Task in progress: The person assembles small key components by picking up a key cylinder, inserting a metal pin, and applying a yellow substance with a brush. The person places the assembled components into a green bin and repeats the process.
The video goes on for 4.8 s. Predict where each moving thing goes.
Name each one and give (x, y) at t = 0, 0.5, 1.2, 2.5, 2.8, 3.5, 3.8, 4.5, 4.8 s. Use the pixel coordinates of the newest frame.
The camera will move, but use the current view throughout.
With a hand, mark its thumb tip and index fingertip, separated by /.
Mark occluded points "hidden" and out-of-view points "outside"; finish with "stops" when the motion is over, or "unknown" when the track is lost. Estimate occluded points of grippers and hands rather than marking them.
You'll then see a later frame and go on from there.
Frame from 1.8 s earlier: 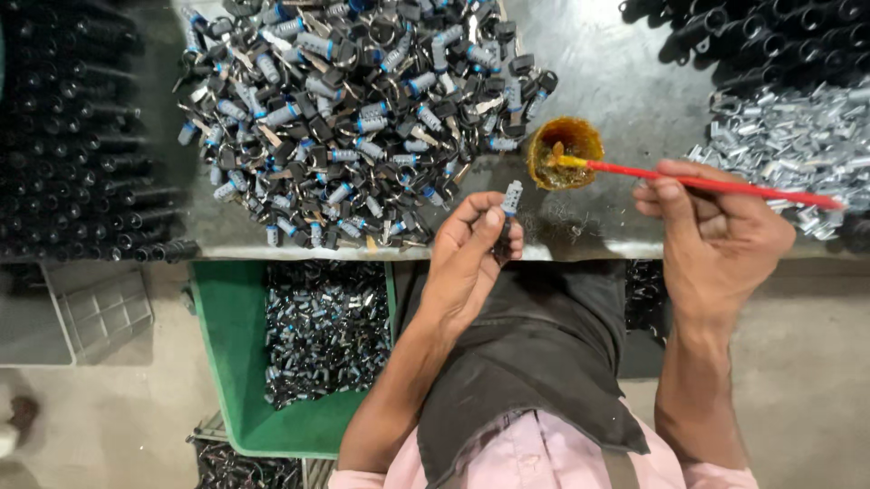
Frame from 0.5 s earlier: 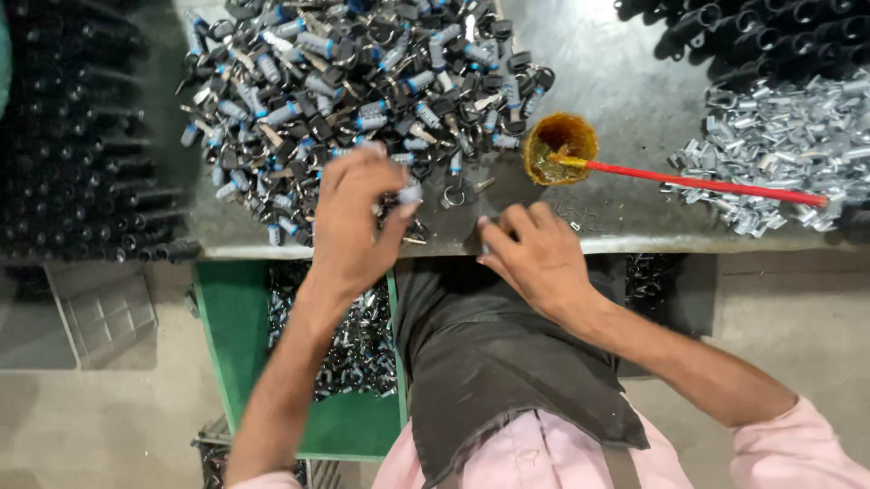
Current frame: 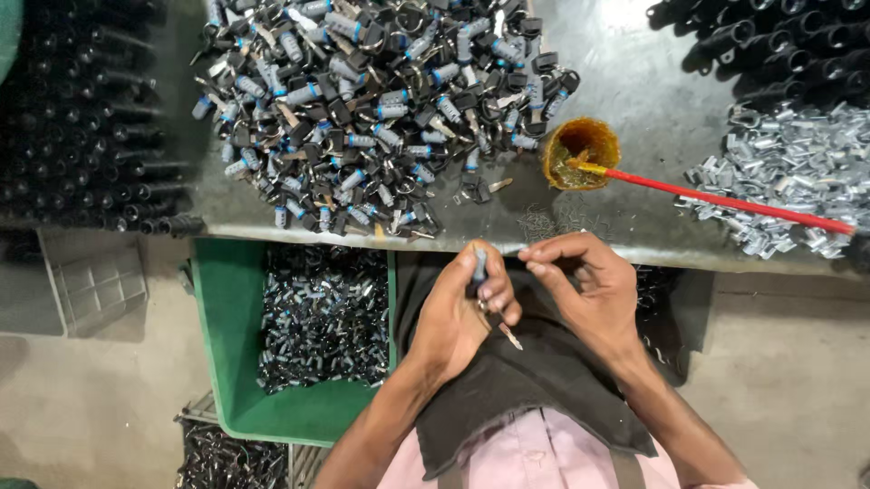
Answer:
grey lock cylinder with keys: (480, 269) (501, 273) (509, 281) hidden hidden hidden hidden hidden hidden
grey lock cylinder with keys: (472, 164) (472, 164) (472, 164) (472, 164) (474, 168) (503, 257) (507, 260) (523, 278) (521, 222)
left hand: (468, 254)/(489, 273) (499, 287)/(514, 261) (497, 285)/(523, 265) (472, 199)/(450, 210) (473, 181)/(460, 171) (497, 267)/(508, 248) (498, 271)/(511, 253) (512, 276)/(535, 263) (503, 232)/(512, 221)
right hand: (538, 264)/(543, 255) (516, 282)/(524, 273) (536, 291)/(557, 249) (535, 257)/(534, 227) (511, 252)/(524, 214) (520, 272)/(527, 264) (525, 273)/(532, 265) (540, 286)/(561, 243) (670, 204)/(681, 192)

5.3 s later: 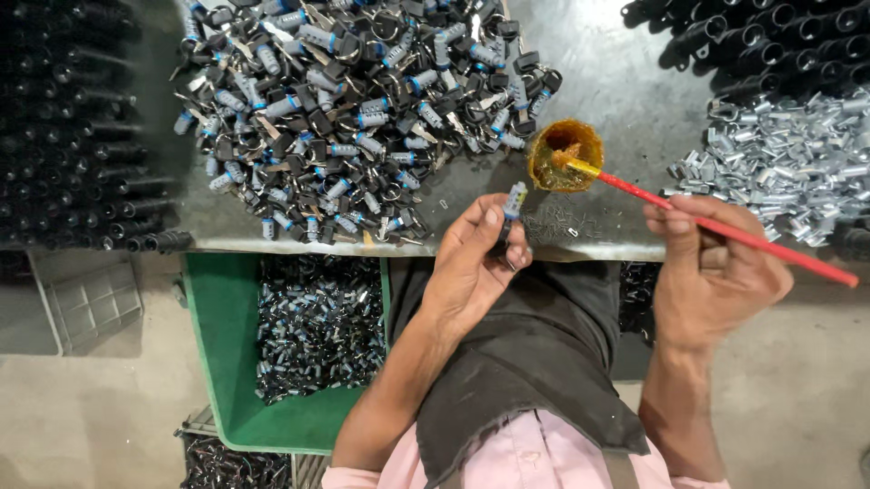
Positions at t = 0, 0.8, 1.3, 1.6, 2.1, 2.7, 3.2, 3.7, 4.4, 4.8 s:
red-handled brush: (707, 223) (683, 209) (683, 209) (683, 209) (683, 209) (690, 188) (701, 205) (690, 203) stops
grey lock cylinder with keys: hidden hidden (434, 250) (462, 259) (479, 260) (496, 207) (495, 246) hidden hidden hidden
grey lock cylinder with keys: (511, 140) (511, 140) (511, 140) (511, 140) (511, 140) (511, 140) (511, 140) (468, 208) (429, 271) (421, 258)
left hand: (489, 216)/(506, 206) (484, 121)/(486, 118) (425, 237)/(456, 240) (457, 266)/(472, 242) (465, 270)/(491, 248) (480, 216)/(488, 209) (481, 245)/(507, 225) (489, 141)/(487, 141) (421, 257)/(450, 267) (418, 259)/(435, 235)
right hand: (669, 198)/(672, 198) (475, 266)/(491, 227) (502, 250)/(509, 246) (489, 273)/(497, 268) (497, 273)/(503, 265) (654, 188)/(660, 179) (662, 194)/(665, 180) (544, 250)/(541, 222) (526, 239)/(535, 206) (466, 255)/(485, 204)

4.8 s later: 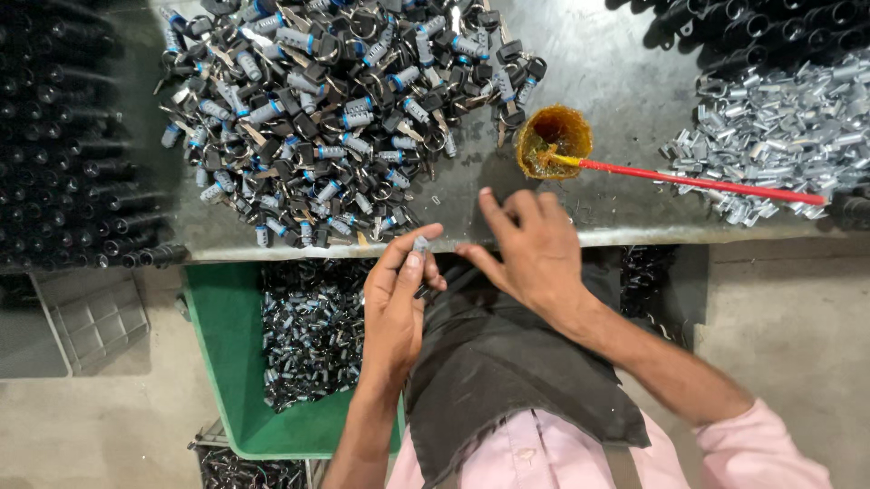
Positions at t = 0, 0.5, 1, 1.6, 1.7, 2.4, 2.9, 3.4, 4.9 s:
grey lock cylinder with keys: (420, 247) (419, 238) (411, 247) (440, 240) (456, 247) (484, 261) (486, 257) (492, 249) (498, 263)
left hand: (418, 253)/(435, 229) (415, 245)/(424, 229) (404, 257)/(411, 239) (438, 252)/(440, 231) (450, 257)/(458, 237) (472, 268)/(484, 253) (480, 266)/(490, 248) (481, 262)/(492, 249) (490, 274)/(499, 258)
right hand: (467, 249)/(484, 198) (463, 262)/(462, 241) (458, 259)/(450, 228) (474, 264)/(474, 252) (483, 264)/(487, 253) (498, 266)/(505, 245) (500, 264)/(512, 251) (500, 262)/(513, 254) (513, 271)/(527, 266)

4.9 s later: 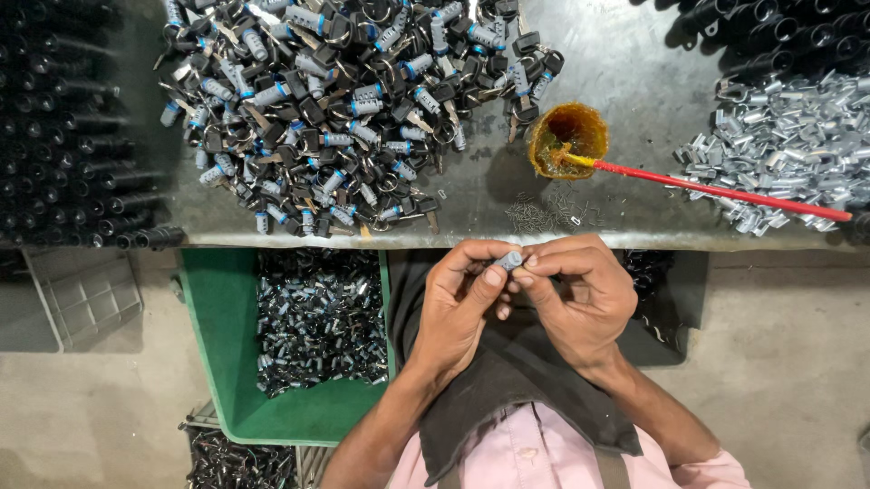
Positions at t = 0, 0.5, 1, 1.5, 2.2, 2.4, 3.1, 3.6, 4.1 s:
red-handled brush: (704, 189) (704, 189) (704, 189) (704, 189) (704, 189) (704, 189) (701, 213) (691, 184) (691, 184)
grey lock cylinder with keys: (508, 261) (510, 262) (512, 260) (507, 255) (515, 260) (520, 269) (515, 198) hidden hidden
left hand: (499, 272)/(508, 256) (502, 272)/(512, 255) (503, 270)/(514, 256) (496, 264)/(513, 249) (501, 269)/(512, 261) (501, 274)/(516, 262) (498, 207)/(511, 202) (371, 310)/(373, 297) (426, 218)/(414, 198)
right hand: (523, 270)/(537, 266) (523, 272)/(538, 264) (524, 268)/(536, 260) (527, 251)/(541, 246) (526, 268)/(540, 258) (556, 269)/(578, 220) (674, 197)/(674, 200) (553, 252)/(549, 221) (484, 240)/(496, 203)

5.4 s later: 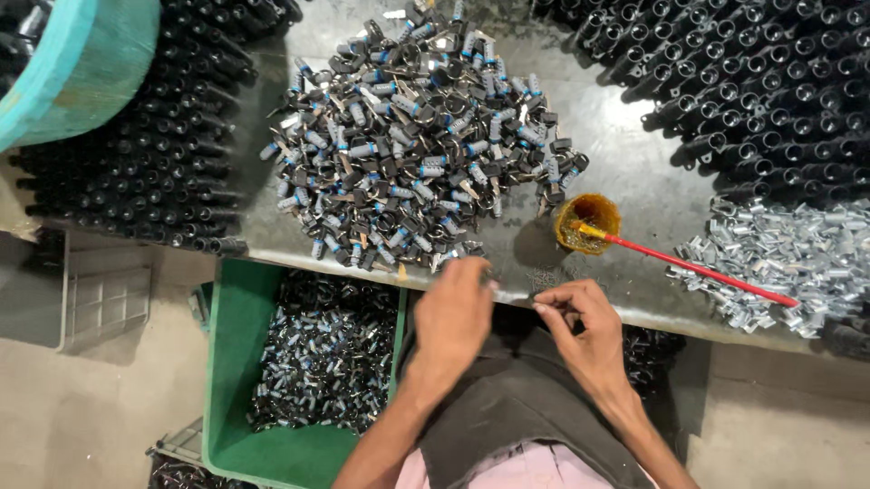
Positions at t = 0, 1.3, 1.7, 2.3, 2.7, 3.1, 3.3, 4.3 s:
red-handled brush: (687, 265) (687, 265) (687, 265) (687, 265) (700, 279) (681, 265) (680, 274) (680, 274)
grey lock cylinder with keys: hidden (499, 292) (507, 306) (518, 301) (541, 254) (508, 288) hidden hidden
grey lock cylinder with keys: hidden (504, 274) (504, 274) (504, 274) (504, 274) (504, 274) (504, 274) (490, 290)
left hand: (490, 284)/(481, 267) (497, 301)/(508, 287) (503, 317)/(514, 295) (506, 315)/(514, 295) (523, 261)/(533, 258) (491, 291)/(514, 281) (388, 330)/(379, 316) (483, 298)/(498, 281)
right hand: (541, 308)/(544, 300) (520, 314)/(530, 306) (521, 319)/(526, 311) (617, 303)/(645, 277) (686, 278)/(684, 269) (639, 274)/(637, 258) (543, 318)/(538, 290) (524, 314)/(530, 309)

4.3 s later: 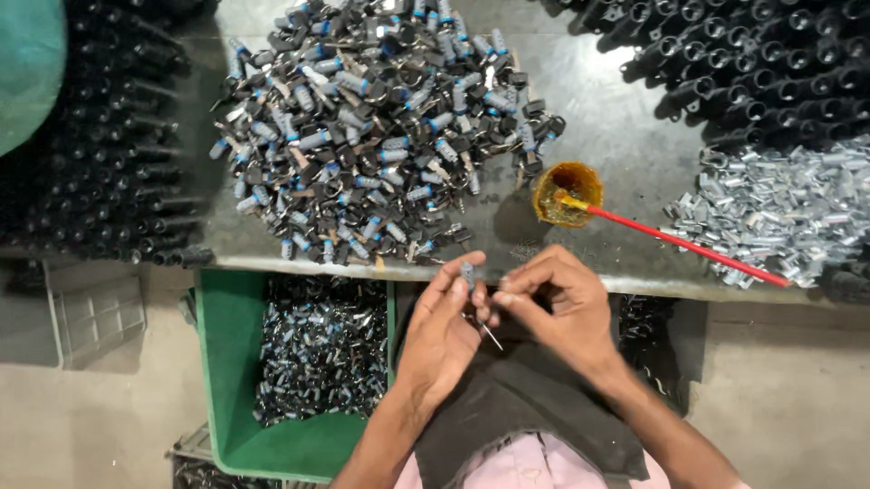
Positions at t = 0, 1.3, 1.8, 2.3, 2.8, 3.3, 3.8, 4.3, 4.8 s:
red-handled brush: (673, 240) (687, 244) (693, 232) (684, 242) stops
grey lock cylinder with keys: (468, 277) (519, 228) (518, 252) hidden hidden hidden hidden hidden hidden
grey lock cylinder with keys: hidden hidden hidden hidden hidden (485, 295) (492, 287) (505, 293) (504, 290)
left hand: (461, 287)/(476, 265) (502, 238)/(510, 233) (495, 265)/(507, 257) (399, 301)/(393, 289) (465, 251)/(455, 236) (469, 288)/(497, 285) (491, 303)/(497, 274) (499, 306)/(505, 287) (493, 308)/(503, 282)
right hand: (507, 299)/(513, 292) (667, 241)/(667, 231) (666, 224)/(665, 209) (499, 298)/(491, 266) (512, 296)/(512, 285) (527, 297)/(533, 291) (519, 300)/(530, 293) (522, 305)/(529, 298) (597, 286)/(623, 242)

